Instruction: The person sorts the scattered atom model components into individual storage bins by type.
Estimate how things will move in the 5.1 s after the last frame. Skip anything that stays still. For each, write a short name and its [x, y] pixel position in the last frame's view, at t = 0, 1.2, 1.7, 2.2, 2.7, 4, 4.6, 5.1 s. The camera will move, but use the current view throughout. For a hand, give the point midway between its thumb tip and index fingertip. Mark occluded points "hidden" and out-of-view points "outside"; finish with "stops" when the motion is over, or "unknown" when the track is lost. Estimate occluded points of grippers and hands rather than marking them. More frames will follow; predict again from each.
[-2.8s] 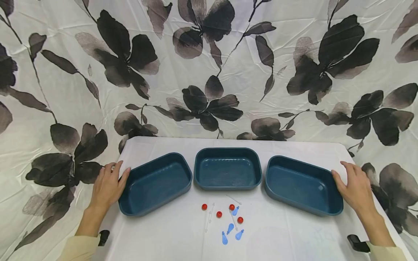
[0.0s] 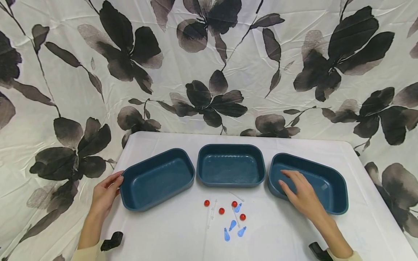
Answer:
red atom ball: [242, 217] [242, 217] [242, 217] [243, 215] [240, 209] [221, 185] [210, 174] [200, 172]
right hand: [274, 177] [246, 191] [238, 204] [234, 216] [232, 211] [213, 187] [203, 176] [193, 173]

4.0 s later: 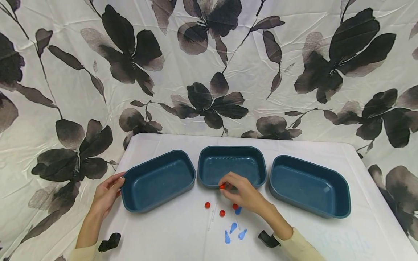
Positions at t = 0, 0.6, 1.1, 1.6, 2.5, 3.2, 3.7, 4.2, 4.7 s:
red atom ball: [222, 187] [211, 176] [201, 174] [191, 173] [180, 178] hidden hidden hidden hidden
right hand: [214, 188] [203, 178] [193, 175] [183, 175] [173, 179] [172, 184] [173, 185] [173, 184] [175, 181]

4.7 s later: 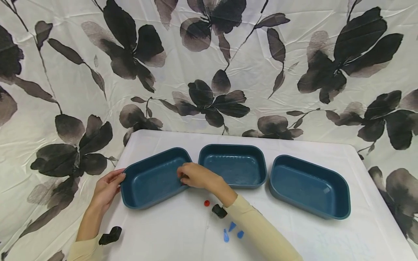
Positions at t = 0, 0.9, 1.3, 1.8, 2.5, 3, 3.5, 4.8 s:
red atom ball: [206, 203] [206, 203] [206, 203] [206, 204] [206, 204] [205, 203] [199, 196] [179, 177]
right hand: [175, 179] [185, 179] [189, 185] [193, 195] [196, 203] [196, 204] [191, 198] [170, 180]

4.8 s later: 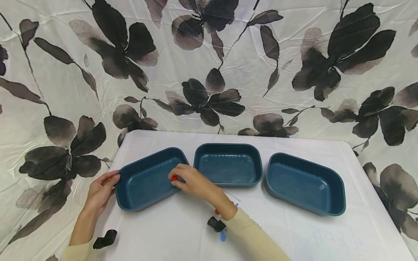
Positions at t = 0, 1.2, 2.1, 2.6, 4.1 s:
red atom ball: [174, 178] [169, 178] [168, 184] hidden [178, 185]
right hand: [165, 181] [161, 182] [162, 186] [161, 183] [182, 183]

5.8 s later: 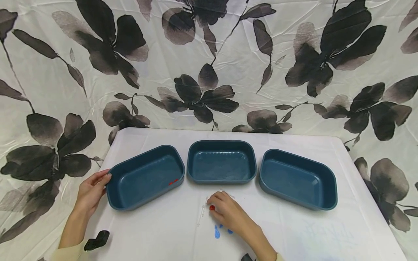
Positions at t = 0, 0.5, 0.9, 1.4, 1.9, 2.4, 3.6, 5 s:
red atom ball: [212, 208] [212, 209] [209, 205] [202, 198] [196, 190] [188, 185] [169, 175] [157, 179]
right hand: [203, 207] [203, 209] [200, 205] [194, 198] [189, 192] [180, 186] [161, 176] [151, 181]

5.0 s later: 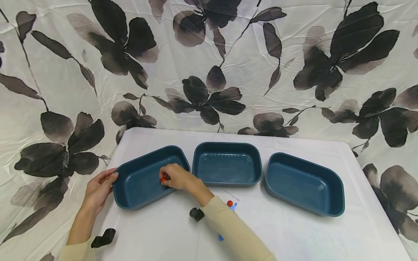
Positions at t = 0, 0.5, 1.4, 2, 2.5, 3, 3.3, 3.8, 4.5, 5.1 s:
red atom ball: [163, 178] [161, 184] [163, 188] stops
right hand: [157, 181] [155, 185] [157, 185] [158, 183] [163, 179] [168, 178] [173, 178] [183, 181] [204, 187] [217, 196]

